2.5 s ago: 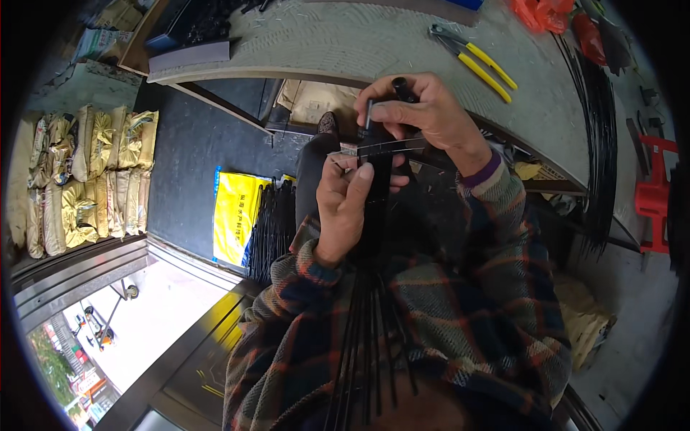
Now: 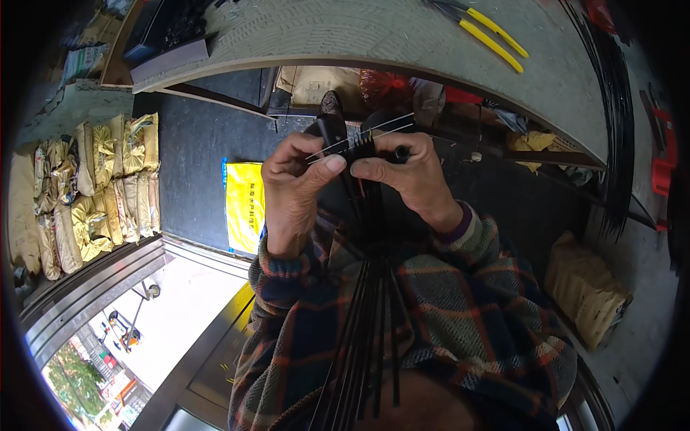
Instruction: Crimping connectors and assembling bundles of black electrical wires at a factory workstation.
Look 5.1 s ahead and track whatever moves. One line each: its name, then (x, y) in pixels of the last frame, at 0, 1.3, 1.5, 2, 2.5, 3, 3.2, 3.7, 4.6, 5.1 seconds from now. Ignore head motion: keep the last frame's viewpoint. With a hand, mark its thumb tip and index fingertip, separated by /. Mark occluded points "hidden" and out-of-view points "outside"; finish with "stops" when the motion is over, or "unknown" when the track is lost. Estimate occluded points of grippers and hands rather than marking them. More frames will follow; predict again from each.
bundle of black rods: (373, 242) (371, 255) (371, 263) (369, 261) (367, 256) (359, 233) (358, 232) (357, 235) (357, 241) (353, 242)
black plastic sleeve connector: (401, 154) (385, 185) (383, 195) (378, 175) (368, 172) (331, 101) (329, 98) (324, 107) (316, 115) (304, 120)
left hand: (337, 163)/(322, 148) (319, 181)/(314, 167) (322, 194)/(310, 174) (307, 183)/(303, 162) (301, 179)/(303, 157) (343, 162)/(339, 139) (344, 157)/(339, 140) (338, 155)/(333, 134) (338, 165)/(322, 141) (310, 170)/(312, 144)
right hand: (355, 170)/(352, 161) (341, 197)/(341, 182) (339, 205)/(341, 187) (332, 195)/(329, 178) (328, 186)/(324, 178) (315, 120)/(299, 90) (318, 126)/(293, 83) (313, 131)/(307, 93) (302, 147)/(294, 107) (325, 168)/(351, 58)

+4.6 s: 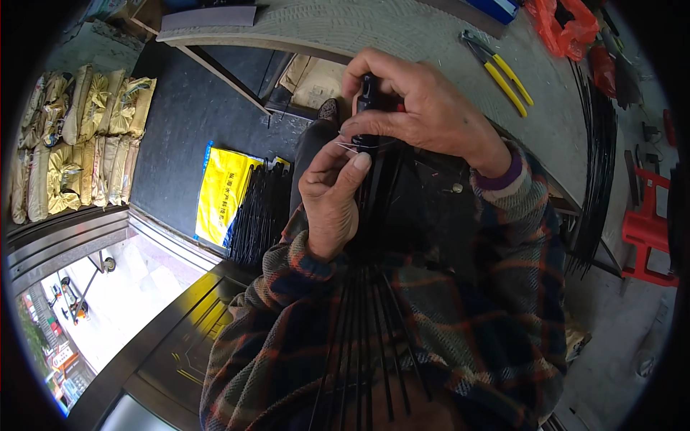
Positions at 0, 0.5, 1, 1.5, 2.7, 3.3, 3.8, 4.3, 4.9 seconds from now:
bundle of black rods: (370, 232) (362, 234) (361, 246) (372, 244) (281, 200) (292, 211) (280, 211) stops
black plastic sleeve connector: (368, 106) (342, 110) (290, 120) (292, 123) (232, 141) (233, 158) (224, 165) (225, 175) (229, 181)
left hand: (361, 159)/(350, 134) (336, 157)/(340, 134) (295, 166)/(314, 139) (291, 171)/(318, 137) (250, 178)/(242, 154) (272, 185)/(257, 166) (245, 188)/(243, 168) (246, 198)/(257, 171) (240, 205)/(255, 177)
right hand: (346, 130)/(349, 93) (354, 157)/(412, 68) (328, 173)/(328, 168) (325, 177)/(315, 168) (276, 180)/(280, 162) (272, 188)/(281, 164) (274, 200)/(277, 184) (275, 197)/(281, 185) (279, 203)/(283, 194)

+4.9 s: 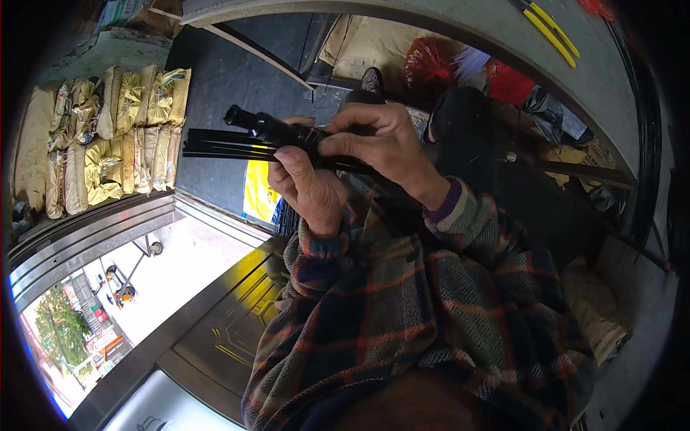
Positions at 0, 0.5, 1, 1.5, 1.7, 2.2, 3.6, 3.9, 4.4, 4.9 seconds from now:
bundle of black rods: (329, 159) (328, 173) (307, 148) (297, 145) (295, 144) (290, 137) (306, 162) (338, 148) (368, 124) (362, 140)
black plastic sleeve connector: (265, 127) (273, 147) (247, 122) (242, 113) (237, 108) (241, 96) (260, 135) (345, 132) (376, 89) (368, 132)
yellow-handled end-cutting pliers: (547, 28) (547, 28) (547, 28) (547, 28) (547, 28) (547, 28) (547, 28) (547, 28) (539, 17) (533, 10)
left hand: (277, 150)/(295, 123) (286, 169)/(322, 138) (245, 149)/(285, 117) (238, 142)/(276, 107) (234, 135)/(263, 102) (235, 126)/(266, 97) (320, 139)/(318, 126) (387, 144)/(373, 116) (409, 118)/(397, 99) (406, 131)/(394, 131)
right hand: (322, 149)/(327, 140) (330, 170)/(342, 146) (316, 139)/(318, 129) (307, 131)/(312, 118) (292, 130)/(295, 119) (289, 122)/(291, 114) (312, 158)/(316, 117) (376, 140)/(366, 100) (535, 24)/(540, 17) (532, 14)/(545, 14)

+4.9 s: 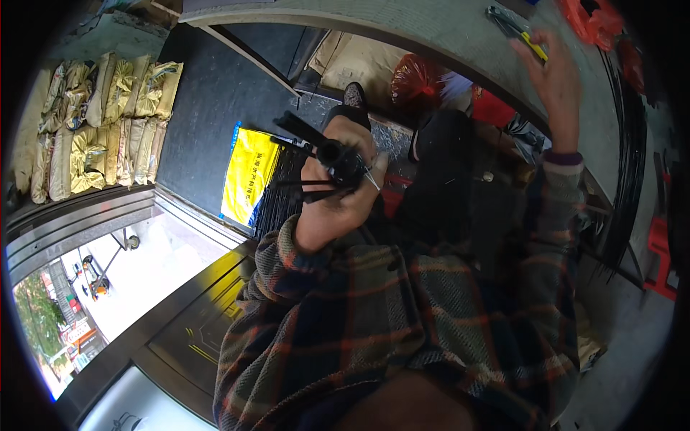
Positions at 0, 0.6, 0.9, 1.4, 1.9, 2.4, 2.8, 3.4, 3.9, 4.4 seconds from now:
bundle of black rods: (332, 167) (344, 171) (350, 167) (349, 176) (350, 214) (354, 197) (351, 198) (323, 186) (296, 189) (309, 181)
black plastic sleeve connector: (339, 159) (355, 156) (364, 154) (361, 158) (359, 209) (364, 193) (362, 194) (320, 172) (272, 170) (283, 165)
yellow-handled end-cutting pliers: (524, 38) (463, 125) (462, 151) (446, 165) (444, 227) (445, 205) (441, 202) (421, 175) (381, 152) (373, 118)
left hand: (375, 160)/(363, 161) (387, 166)/(370, 169) (385, 171)/(379, 169) (382, 168)/(365, 166) (391, 256)/(408, 202) (395, 238)/(410, 175) (398, 239)/(408, 182) (383, 194)/(346, 111) (332, 177)/(300, 113) (344, 172)/(304, 103)
right hand: (521, 44)/(535, 44) (480, 128)/(474, 105) (470, 119)/(447, 100) (466, 158)/(460, 150) (468, 250)/(454, 206) (467, 226)/(454, 195) (468, 227)/(450, 193) (409, 208)/(404, 187) (396, 148)/(384, 124) (345, 186)/(352, 136)

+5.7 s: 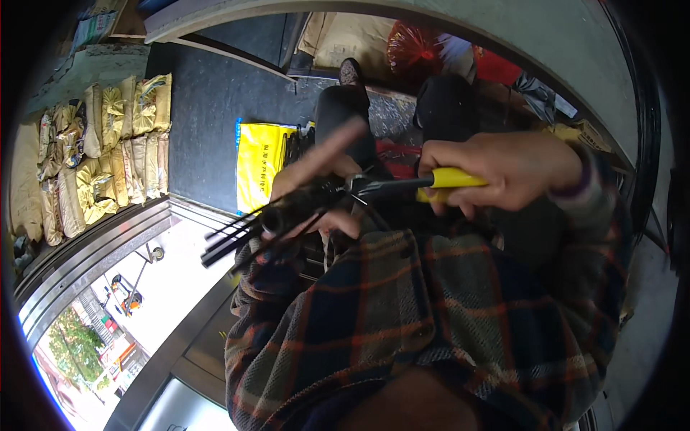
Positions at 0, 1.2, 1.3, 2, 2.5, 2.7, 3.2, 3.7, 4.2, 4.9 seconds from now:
bundle of black rods: (307, 210) (300, 165) (300, 163) (288, 152) (292, 165) (294, 163) (310, 142) (336, 112) (298, 114) (299, 196)
black plastic sleeve connector: (295, 209) (292, 146) (290, 144) (274, 114) (257, 139) (254, 139) (271, 117) (330, 93) (282, 94) (310, 160)
yellow-handled end-cutting pliers: (423, 184) (391, 147) (393, 145) (360, 161) (381, 136) (379, 135) (380, 103) outside hidden (350, 147)
left hand: (360, 230)/(352, 127) (293, 171)/(331, 121) (288, 171)/(334, 121) (258, 148)/(331, 120) (262, 168)/(315, 127) (253, 168)/(317, 125) (261, 139)/(299, 112) (327, 99)/(355, 89) (288, 100)/(322, 81) (306, 202)/(341, 142)
right hand: (445, 201)/(426, 174) (430, 146)/(412, 125) (433, 147)/(415, 126) (382, 187)/(385, 175) (415, 158)/(391, 125) (412, 155)/(391, 125) (398, 129)/(403, 93) outside outside (355, 163)/(344, 144)

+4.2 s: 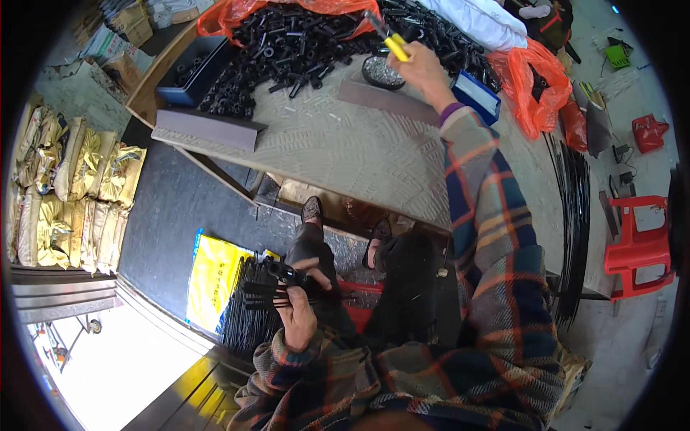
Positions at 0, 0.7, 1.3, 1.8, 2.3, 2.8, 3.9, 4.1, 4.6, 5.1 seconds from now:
bundle of black rods: (296, 291) (318, 367) (320, 373) (293, 355) (309, 353) (302, 348) (300, 303) (322, 284) (361, 283) (369, 307)
black plastic sleeve connector: (282, 270) (328, 347) (320, 360) (281, 331) (299, 332) (290, 327) hidden hidden hidden hidden
yellow-handled end-cutting pliers: (390, 40) (370, 329) (391, 315) (392, 312) (380, 306) (364, 308) (456, 173) stops
left hand: (292, 282)/(313, 261) (331, 376)/(345, 331) (338, 382)/(341, 334) (301, 358)/(324, 314) (309, 363)/(329, 309) (302, 359)/(319, 305) (305, 318)/(319, 283) (233, 263)/(267, 233) (358, 309)/(346, 273) (370, 312)/(368, 299)
right hand: (390, 61)/(395, 57) (354, 344)/(353, 339) (344, 359)/(348, 352) (416, 307)/(405, 304) (412, 299)/(399, 286) (396, 304)/(378, 299) (417, 247)/(416, 232) (393, 348)/(375, 321) (346, 289)/(346, 292) (379, 318)/(368, 287)

